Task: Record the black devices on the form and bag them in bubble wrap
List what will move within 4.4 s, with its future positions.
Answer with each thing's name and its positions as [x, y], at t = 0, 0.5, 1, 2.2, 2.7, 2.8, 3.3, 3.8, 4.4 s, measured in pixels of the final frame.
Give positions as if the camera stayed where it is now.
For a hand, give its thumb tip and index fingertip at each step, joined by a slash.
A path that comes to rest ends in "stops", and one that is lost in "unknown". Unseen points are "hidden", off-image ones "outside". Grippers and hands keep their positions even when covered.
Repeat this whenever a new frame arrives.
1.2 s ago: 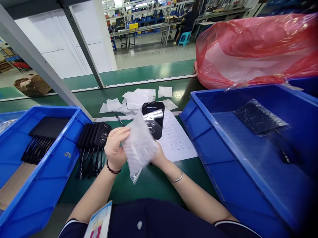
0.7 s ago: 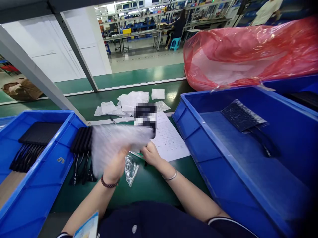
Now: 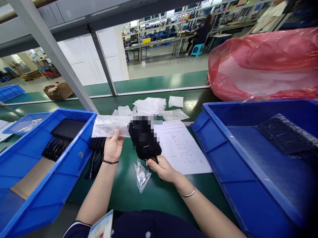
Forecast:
bubble wrap bag: [112, 126] [111, 120] [112, 120] [113, 122] [116, 121] [111, 123] [114, 125] [121, 124] [135, 135]
flat black device with cable: [145, 138] [141, 142] [141, 143] [140, 144] [139, 145] [139, 148] [135, 148] [136, 147] [139, 147]
left hand: [118, 129]/[115, 126] [117, 127]/[117, 126] [118, 127]/[117, 124] [123, 131]/[122, 123] [121, 131]/[121, 126] [111, 131]/[120, 124] [109, 130]/[129, 123] [119, 137]/[137, 128] [135, 155]/[150, 140]
right hand: [148, 160]/[147, 167] [148, 163]/[149, 171] [151, 163]/[152, 172] [149, 163]/[150, 171] [148, 164]/[149, 172] [150, 167]/[151, 175] [146, 168]/[148, 176] stops

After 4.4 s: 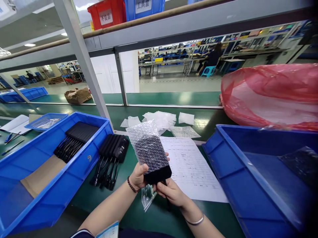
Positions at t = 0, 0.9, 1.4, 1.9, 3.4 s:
bubble wrap bag: [148, 147] [147, 156] [149, 160] [148, 161] [141, 155]
flat black device with cable: [153, 159] [151, 160] [151, 162] [151, 162] [142, 157]
left hand: [148, 166]/[162, 154] [144, 163]/[158, 149] [151, 175]/[160, 153] [149, 173]/[160, 154] [140, 158]/[147, 151]
right hand: [157, 183]/[154, 191] [156, 182]/[154, 189] [157, 183]/[154, 190] [154, 183]/[153, 190] [150, 179]/[150, 187]

